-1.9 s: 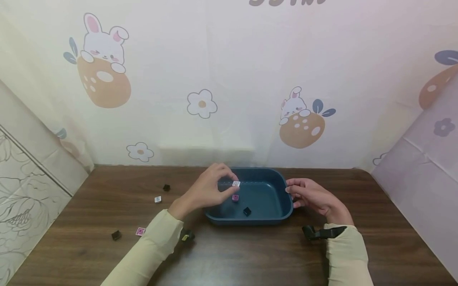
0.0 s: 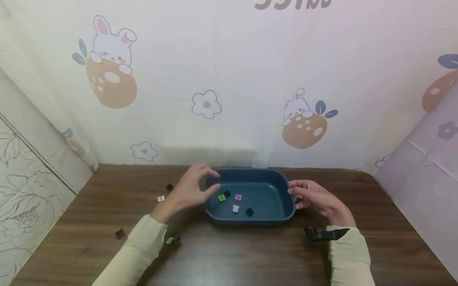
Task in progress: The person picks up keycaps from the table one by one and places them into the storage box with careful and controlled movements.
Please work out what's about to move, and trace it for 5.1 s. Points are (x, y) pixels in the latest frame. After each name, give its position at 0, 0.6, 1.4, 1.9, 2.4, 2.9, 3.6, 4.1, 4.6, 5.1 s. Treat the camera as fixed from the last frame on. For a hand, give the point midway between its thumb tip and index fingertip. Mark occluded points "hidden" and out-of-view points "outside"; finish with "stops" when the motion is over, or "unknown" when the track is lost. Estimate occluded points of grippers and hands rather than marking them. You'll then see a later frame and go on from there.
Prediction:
left hand: (226, 183) (213, 183) (196, 184) (188, 185) (181, 186) (178, 188) stops

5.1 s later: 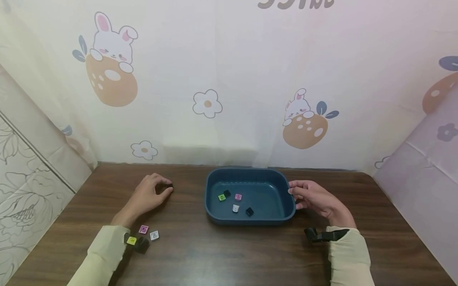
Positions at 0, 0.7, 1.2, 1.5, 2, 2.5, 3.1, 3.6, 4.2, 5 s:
black keycap: (170, 185) (174, 183) (176, 182) (176, 180) (179, 180) (182, 179) (187, 179) (191, 177) (198, 175) (208, 177)
left hand: (176, 188) (180, 185) (182, 184) (183, 183) (187, 183) (190, 182) (195, 181) (199, 180) (207, 178) (216, 180)

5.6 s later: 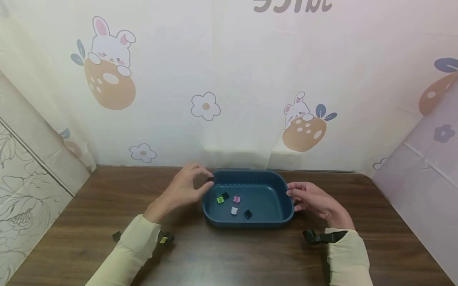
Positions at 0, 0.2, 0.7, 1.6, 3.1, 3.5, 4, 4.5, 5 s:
black keycap: (210, 180) (213, 179) (221, 179) (230, 181) (226, 187) stops
left hand: (219, 183) (222, 183) (229, 182) (238, 184) (242, 186) (239, 186) (231, 185) (221, 185) (209, 186)

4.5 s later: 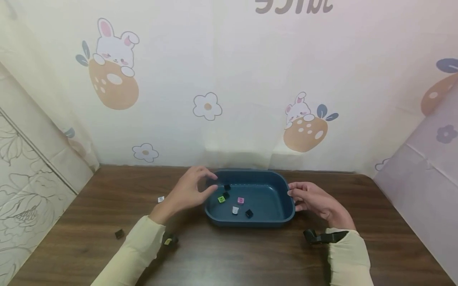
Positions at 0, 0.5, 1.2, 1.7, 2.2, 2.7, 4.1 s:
left hand: (223, 185) (211, 186) (194, 189) (181, 191) (176, 196) (169, 202) (167, 202)

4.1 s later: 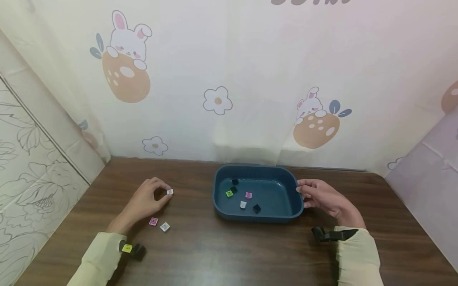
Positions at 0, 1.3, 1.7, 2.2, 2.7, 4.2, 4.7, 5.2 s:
white keycap: (170, 192) (171, 192) (177, 191) (187, 189) (194, 186) (210, 179) (220, 176) (228, 174)
left hand: (176, 194) (178, 195) (184, 194) (194, 192) (201, 189) (218, 181) (227, 179) (236, 177)

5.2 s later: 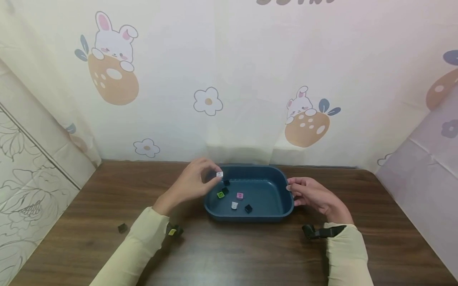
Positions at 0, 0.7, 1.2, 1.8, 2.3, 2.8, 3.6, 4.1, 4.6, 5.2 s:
white keycap: (220, 175) (239, 177) (253, 180) (265, 185) (258, 197) stops
left hand: (228, 177) (247, 180) (262, 182) (273, 187) (274, 188) (269, 187) (254, 185) (239, 182) (225, 181) (211, 183)

